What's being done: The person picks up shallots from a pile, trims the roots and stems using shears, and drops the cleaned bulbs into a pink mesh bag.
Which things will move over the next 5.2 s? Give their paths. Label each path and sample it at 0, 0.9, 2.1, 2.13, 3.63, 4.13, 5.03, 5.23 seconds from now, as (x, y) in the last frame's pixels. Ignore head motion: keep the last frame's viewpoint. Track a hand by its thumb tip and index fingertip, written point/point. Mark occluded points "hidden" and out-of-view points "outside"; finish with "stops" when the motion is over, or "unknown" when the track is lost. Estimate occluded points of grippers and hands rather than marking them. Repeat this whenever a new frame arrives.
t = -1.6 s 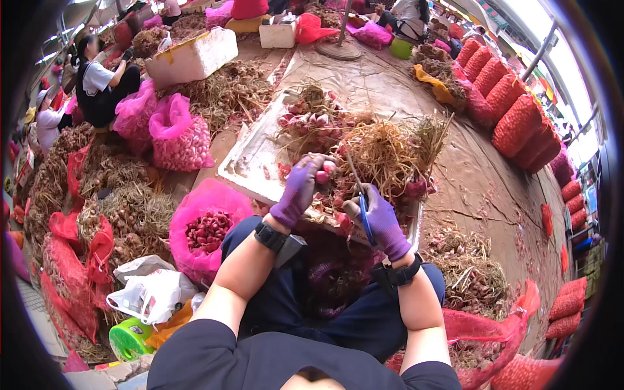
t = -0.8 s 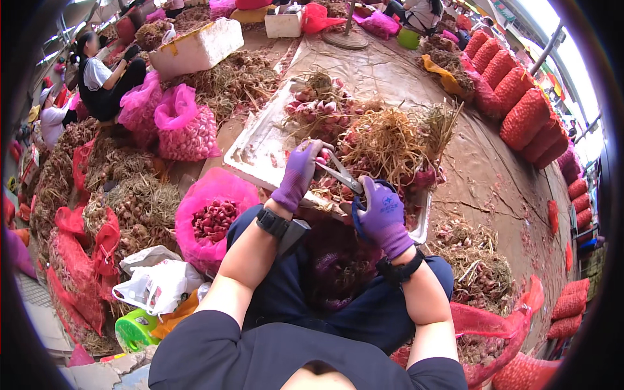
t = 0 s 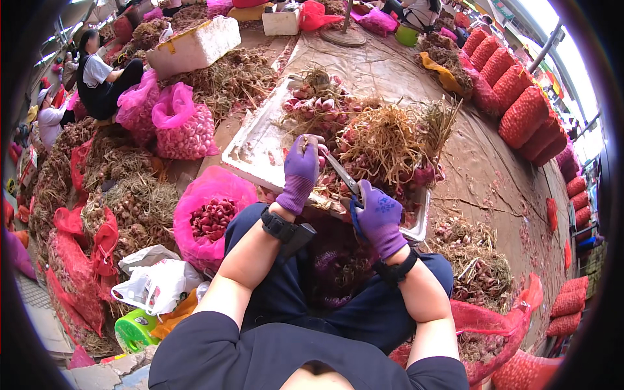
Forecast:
blue-handled shears: (354, 189) (393, 171) (391, 174) (391, 173) (424, 163) (372, 200) (383, 191) (401, 175)
red shallot: (318, 152) (359, 171) (363, 174) (363, 174) (350, 178) (333, 161) (347, 180) (294, 163)
left hand: (312, 136)/(320, 140) (362, 187)/(362, 168) (359, 183)/(359, 174) (358, 183)/(359, 174) (353, 171)/(363, 176) (328, 151)/(345, 161) (344, 165)/(355, 158) (286, 152)/(301, 148)
right hand: (351, 200)/(360, 190) (373, 169)/(380, 163) (372, 170)/(378, 165) (372, 170)/(379, 165) (404, 162)/(410, 152) (354, 207)/(361, 194) (362, 187)/(374, 185) (387, 176)/(389, 165)

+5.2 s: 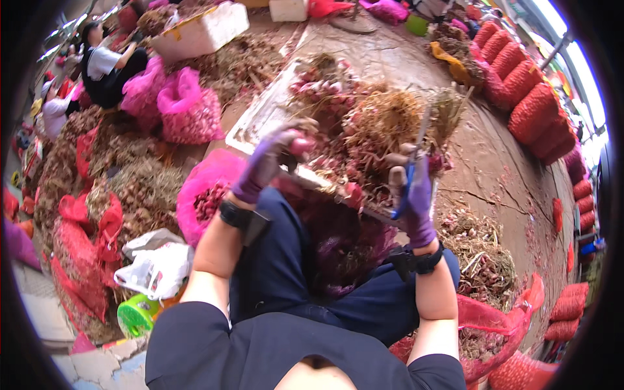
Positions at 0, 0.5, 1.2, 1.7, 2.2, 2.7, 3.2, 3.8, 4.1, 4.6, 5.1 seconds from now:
blue-handled shears: (412, 161) (403, 168) (391, 169) (434, 168) (421, 158) (384, 127) (388, 121) (398, 122) (396, 137) (374, 176) (396, 153)
pink mesh bag of trimmed shallots: (210, 198) (221, 201) (211, 215) (214, 200) stops
red shallot with dry skin: hidden hidden hidden hidden hidden hidden hidden hidden (337, 121) (341, 119) (346, 149)
left hand: (295, 132)/(310, 129) (227, 222)/(220, 216) (205, 261)/(206, 252) (319, 161)/(323, 147) (398, 162)/(390, 145) (405, 163)/(402, 147) (391, 167)/(395, 158) (383, 159)/(379, 146) (346, 126)/(347, 120) (345, 120)/(346, 123) (346, 147)/(352, 142)
right hand: (398, 161)/(401, 150) (386, 168)/(393, 152) (369, 165)/(376, 148) (415, 160)/(418, 151) (411, 157)/(409, 153) (383, 137)/(389, 119) (382, 133)/(388, 116) (390, 128)/(394, 114) (384, 139)/(387, 134) (374, 169)/(354, 186) (375, 165)/(384, 150)

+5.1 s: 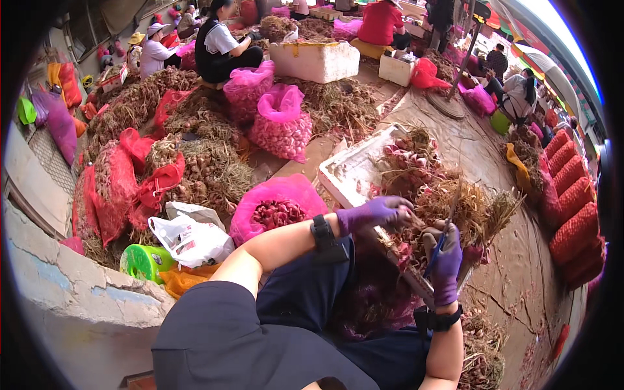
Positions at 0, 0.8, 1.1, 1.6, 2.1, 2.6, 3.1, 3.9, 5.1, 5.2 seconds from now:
blue-handled shears: (446, 229) (457, 233) (471, 225) (448, 221) (461, 223) (442, 219) (444, 221) (448, 223) (445, 228) (445, 228)
red shallot with dry skin: (408, 214) (445, 232) (441, 225) (441, 213) (437, 222) (424, 206) (429, 215) (431, 219) stops
left hand: (409, 211)/(413, 210) (431, 236)/(446, 224) (434, 224)/(446, 218) (433, 218)/(442, 203) (432, 223)/(438, 211) (417, 200)/(425, 200) (425, 215)/(425, 213) (423, 228)/(430, 224) (426, 220)/(429, 215) (426, 219)/(429, 216)
right hand: (426, 234)/(437, 224) (445, 236)/(456, 220) (453, 228)/(463, 214) (438, 220)/(449, 206) (446, 222)/(456, 208) (430, 214)/(443, 202) (433, 222)/(446, 211) (436, 227)/(443, 210) (432, 227)/(443, 214) (431, 227)/(443, 215)

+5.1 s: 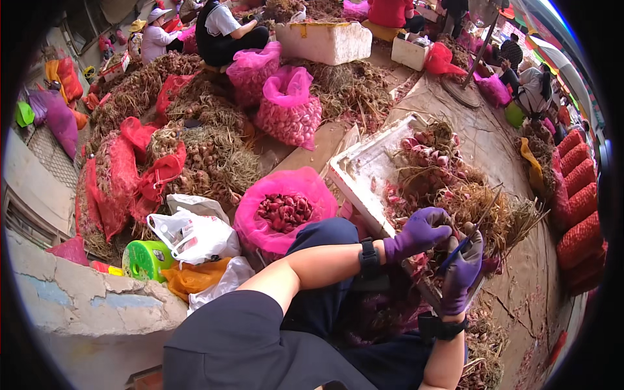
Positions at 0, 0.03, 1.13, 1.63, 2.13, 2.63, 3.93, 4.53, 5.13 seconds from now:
blue-handled shears: (466, 241) (466, 240) (460, 246) (473, 235) (473, 243) (473, 237) (450, 238) (451, 239) (454, 242)
red shallot with dry skin: (452, 231) (452, 230) (447, 234) (456, 222) (458, 227) (460, 223) (445, 236) (446, 237) (441, 245)
left hand: (448, 230)/(450, 225) (447, 229)/(450, 225) (441, 234)/(444, 232) (448, 216)/(452, 212) (451, 230)/(452, 231) (454, 232)/(454, 223) (445, 226)/(444, 225) (447, 232)/(448, 228) (440, 245)/(446, 239)
right hand: (453, 238)/(465, 224) (452, 238)/(465, 225) (448, 249)/(455, 225) (458, 231)/(466, 222) (462, 238)/(470, 227) (458, 235)/(463, 222) (436, 243)/(451, 227) (439, 240)/(454, 226) (444, 249)/(454, 233)

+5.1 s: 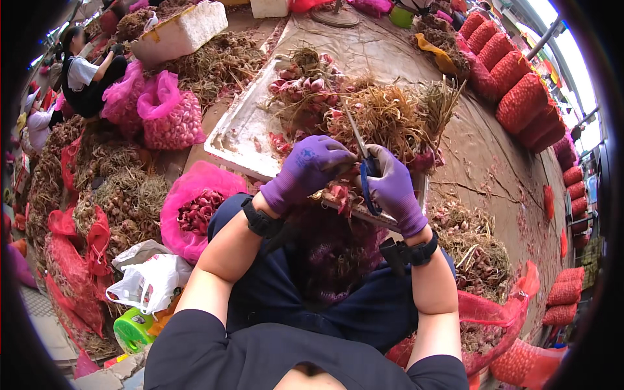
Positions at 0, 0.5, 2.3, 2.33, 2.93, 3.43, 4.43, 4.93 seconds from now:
blue-handled shears: (366, 159) (361, 161) (388, 157) (389, 155) (355, 171) (363, 172) (392, 150) (381, 154)
red shallot with dry skin: (352, 170) (344, 168) (332, 143) (327, 139) (319, 143) (326, 145) (355, 158) (354, 154)
left hand: (350, 170)/(353, 161) (339, 154)/(341, 149) (325, 129)/(336, 132) (315, 123)/(325, 126) (319, 132)/(315, 141) (324, 140)/(318, 146) (355, 162)/(361, 151) (346, 155)/(352, 154)
right hand: (358, 172)/(362, 150) (355, 176)/(357, 147) (361, 167)/(374, 142) (359, 170)/(371, 143) (337, 192)/(355, 164) (344, 182)/(361, 166) (371, 157)/(378, 140) (360, 166)/(374, 141)

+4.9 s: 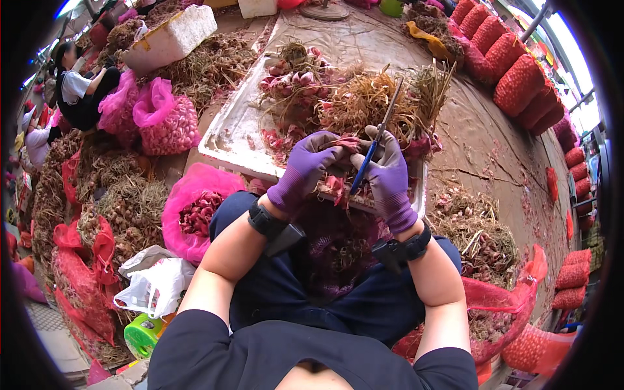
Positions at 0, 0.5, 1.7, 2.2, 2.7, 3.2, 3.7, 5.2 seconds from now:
blue-handled shears: (375, 142) (376, 145) (375, 143) (355, 160) (388, 139) (411, 145) (382, 158) (384, 152)
red shallot with dry skin: (348, 144) (352, 149) (353, 146) (342, 167) (354, 162) (385, 159) (370, 167) (366, 156)
left hand: (340, 145)/(346, 144) (345, 151)/(350, 141) (348, 158)/(351, 141) (337, 163)/(346, 155) (328, 157)/(342, 159) (375, 170)/(379, 147) (361, 173)/(365, 165) (359, 169)/(362, 173)
right hand: (354, 156)/(368, 130) (354, 156)/(363, 135) (354, 159)/(367, 134) (353, 177)/(352, 153) (377, 163)/(368, 132) (396, 153)/(400, 141) (370, 174)/(372, 151) (370, 174)/(378, 140)

